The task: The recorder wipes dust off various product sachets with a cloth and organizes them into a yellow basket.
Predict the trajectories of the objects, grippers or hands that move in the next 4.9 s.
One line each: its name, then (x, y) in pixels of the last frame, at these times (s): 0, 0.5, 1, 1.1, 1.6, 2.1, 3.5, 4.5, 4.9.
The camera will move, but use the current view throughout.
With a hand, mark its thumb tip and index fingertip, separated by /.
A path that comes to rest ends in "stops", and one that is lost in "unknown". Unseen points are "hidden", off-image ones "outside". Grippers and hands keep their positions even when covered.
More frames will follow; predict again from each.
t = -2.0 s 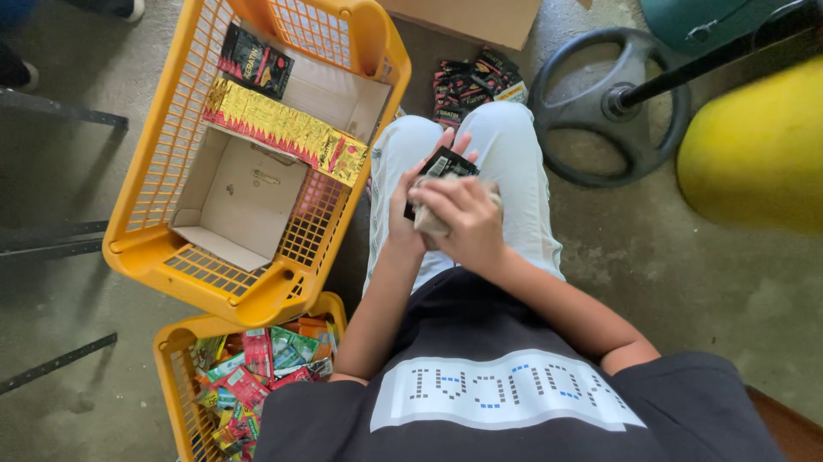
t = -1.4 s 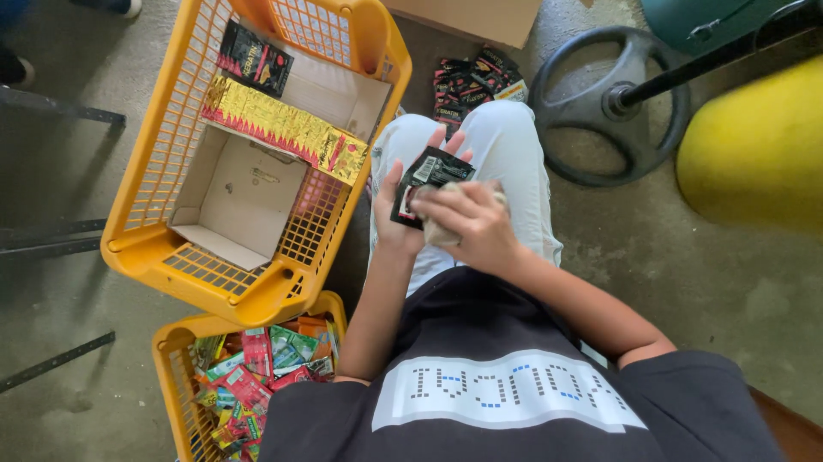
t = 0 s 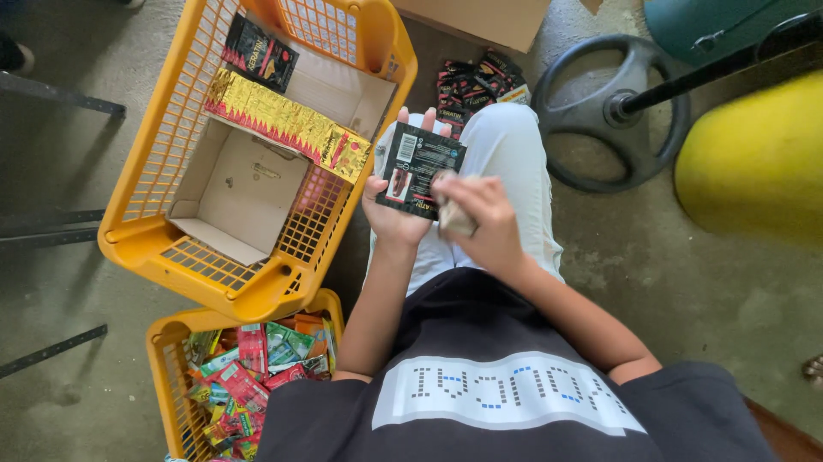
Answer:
beige cloth with brown trim: (454, 209) (511, 168) (447, 180) (457, 163) (460, 209) (505, 199) (605, 98) (423, 199) (438, 187)
black Keratin sachet: (420, 171) (422, 179) (434, 198) (446, 203) (453, 166) (458, 193) hidden (465, 152) (459, 145)
left hand: (382, 183)/(405, 109) (385, 187)/(427, 126) (404, 168)/(453, 148) (410, 174)/(459, 162) (428, 160)/(452, 126) (447, 197)/(444, 182) (438, 173)/(445, 170) (409, 171)/(459, 126) (395, 151)/(456, 132)
right hand: (446, 228)/(441, 187) (496, 156)/(501, 122) (435, 178)/(435, 151) (451, 158)/(455, 125) (441, 209)/(458, 178) (491, 176)/(490, 160) (714, 93)/(672, 48) (392, 221)/(400, 179) (426, 189)/(436, 167)

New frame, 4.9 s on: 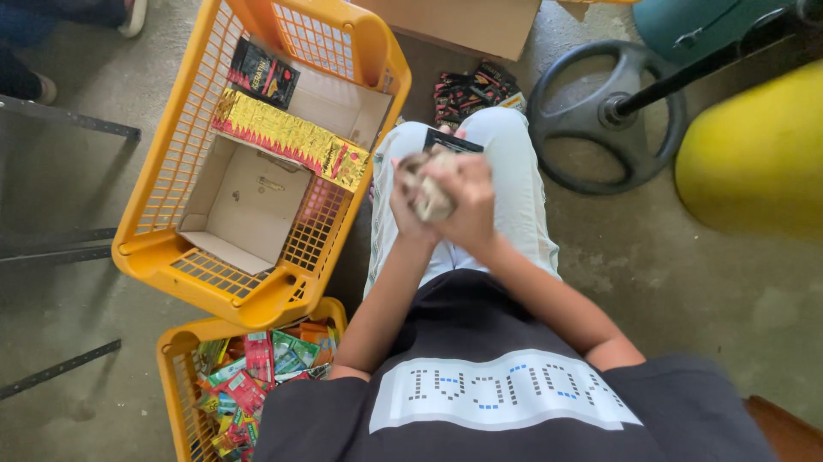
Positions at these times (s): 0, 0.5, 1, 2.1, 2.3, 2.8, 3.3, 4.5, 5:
beige cloth with brown trim: (431, 190) (453, 222) (477, 191) (462, 181) (524, 137) (524, 208) (508, 185) (462, 106) (458, 102)
black Keratin sachet: (451, 150) (458, 184) (454, 212) (448, 217) (458, 209) (442, 199) (430, 149) (266, 88) (273, 90)
left hand: (390, 157)/(447, 138) (409, 178)/(459, 159) (420, 183)/(476, 170) (421, 190)/(461, 189) (419, 176)/(475, 170) (394, 152)/(465, 155) (392, 170)/(404, 149) (270, 105)/(267, 97) (272, 107)/(270, 99)
right hand: (419, 192)/(428, 170) (441, 222)/(453, 200) (468, 183)/(482, 167) (445, 190)/(458, 155) (521, 118)/(532, 100) (499, 207)/(476, 184) (504, 160)/(476, 145) (473, 58)/(457, 55) (468, 59)/(454, 56)

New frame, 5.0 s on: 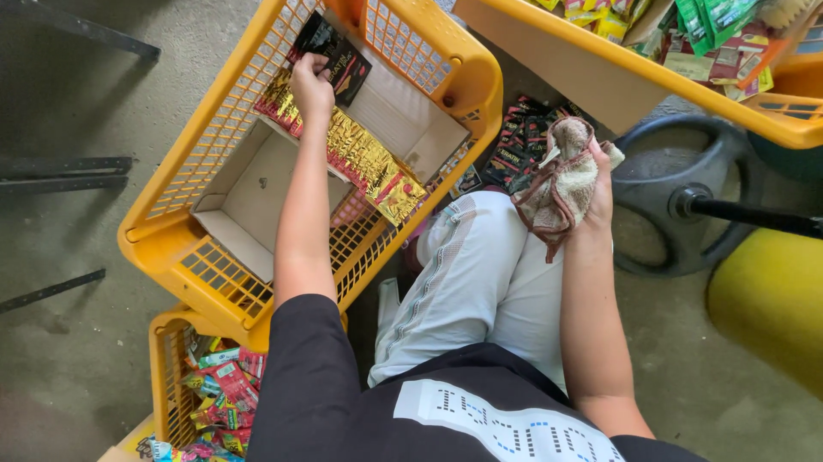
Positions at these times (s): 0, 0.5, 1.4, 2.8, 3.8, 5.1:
beige cloth with brown trim: (561, 184) (561, 183) (562, 186) (573, 186) (527, 190) (539, 190)
left hand: (324, 72)/(324, 62) (314, 71)/(319, 51) (321, 83)/(326, 57) (340, 98)/(348, 57) (391, 206)/(366, 184) (396, 233)/(392, 220)
right hand: (596, 142)/(578, 125) (596, 140)/(579, 124) (593, 144)/(572, 131) (612, 146)/(593, 129) (526, 194)/(517, 176) (532, 185)/(541, 164)

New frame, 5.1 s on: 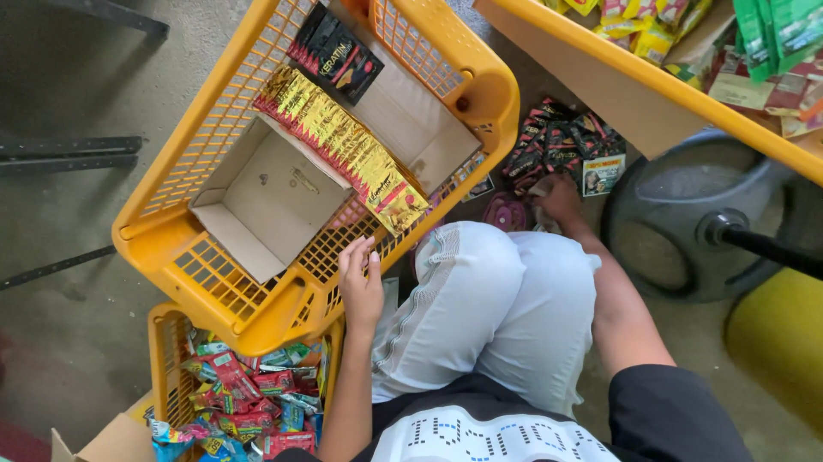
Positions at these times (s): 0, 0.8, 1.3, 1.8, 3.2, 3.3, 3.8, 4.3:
beige cloth with brown trim: (540, 205) (558, 430) outside outside outside outside outside (545, 454)
black Keratin sachet: hidden (484, 393) (509, 334) (498, 315) hidden hidden (518, 415) outside
left hand: (373, 254)/(370, 239) (461, 353)/(519, 337) (484, 329)/(517, 341) (478, 326)/(511, 313) (515, 376)/(542, 357) (524, 399)/(554, 381) (503, 406)/(530, 395) (453, 459)/(527, 413)
right hand: (533, 200)/(545, 177) (529, 430)/(522, 380) (445, 459)/outside outside/(479, 456) outside outside outside (532, 447)/(568, 427)

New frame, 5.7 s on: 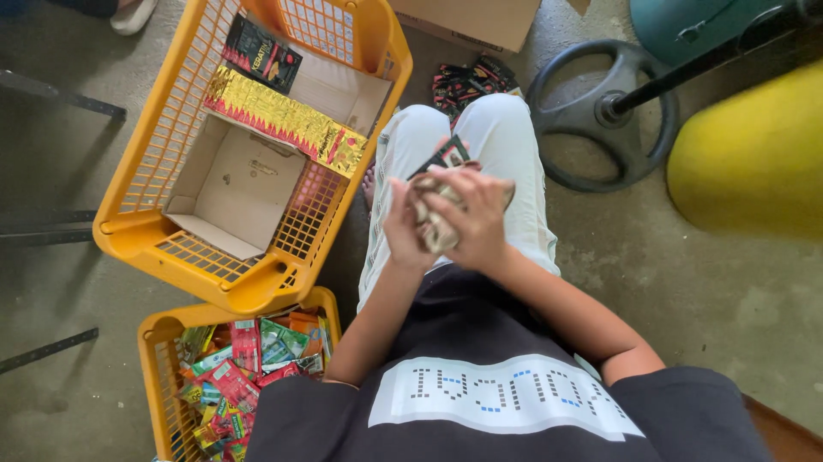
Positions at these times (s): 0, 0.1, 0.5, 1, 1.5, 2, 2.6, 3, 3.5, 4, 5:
beige cloth with brown trim: (440, 212) (462, 189) (459, 211) (487, 215) (501, 204) (498, 200) (467, 209) (553, 140) (518, 219) (501, 224) (527, 158)
black Keratin sachet: (446, 167) (439, 202) (440, 163) (459, 179) (459, 173) (451, 173) (463, 164) (484, 209) (484, 198) (466, 185) (476, 215)
left hand: (393, 176)/(446, 148) (427, 198)/(456, 165) (425, 186)/(444, 163) (463, 205)/(462, 144) (416, 175)/(459, 125) (404, 161)/(444, 114) (412, 175)/(453, 123) (460, 184)/(504, 160) (470, 169)/(471, 144) (429, 163)/(459, 141) (464, 202)/(490, 179)
right hand: (420, 236)/(421, 196) (439, 207)/(450, 175) (447, 226)/(455, 188) (466, 232)/(480, 179) (489, 210)/(497, 201) (475, 206)/(500, 180) (458, 213)/(474, 184) (567, 119)/(559, 107) (504, 197)/(499, 169) (482, 217)/(484, 201) (495, 148)/(513, 136)

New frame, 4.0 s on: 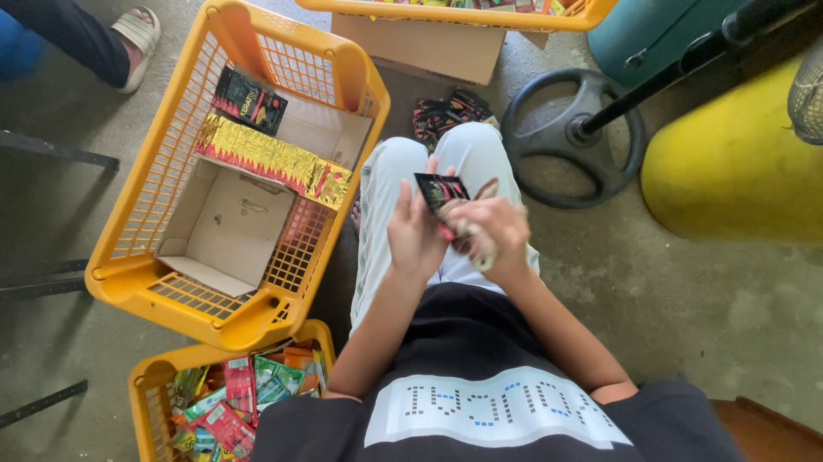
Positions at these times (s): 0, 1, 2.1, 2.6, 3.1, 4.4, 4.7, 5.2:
beige cloth with brown trim: (477, 234) (497, 171) (544, 176) (466, 197) (456, 201) (448, 225) (508, 204) (513, 197)
black Keratin sachet: (444, 200) (455, 228) (436, 198) (436, 220) (429, 218) (386, 177) (322, 178) (264, 136)
left hand: (407, 181)/(434, 159) (443, 216)/(467, 193) (410, 198)/(428, 161) (413, 230)/(437, 182) (397, 225)/(434, 177) (360, 185)/(378, 156) (324, 192)/(315, 169) (267, 137)/(262, 132)
right hand: (459, 229)/(459, 213) (467, 163)/(482, 151) (546, 158)/(542, 140) (448, 201)/(458, 181) (440, 213)/(451, 185) (435, 237)/(436, 205) (512, 171)/(495, 165) (525, 152)/(484, 154)

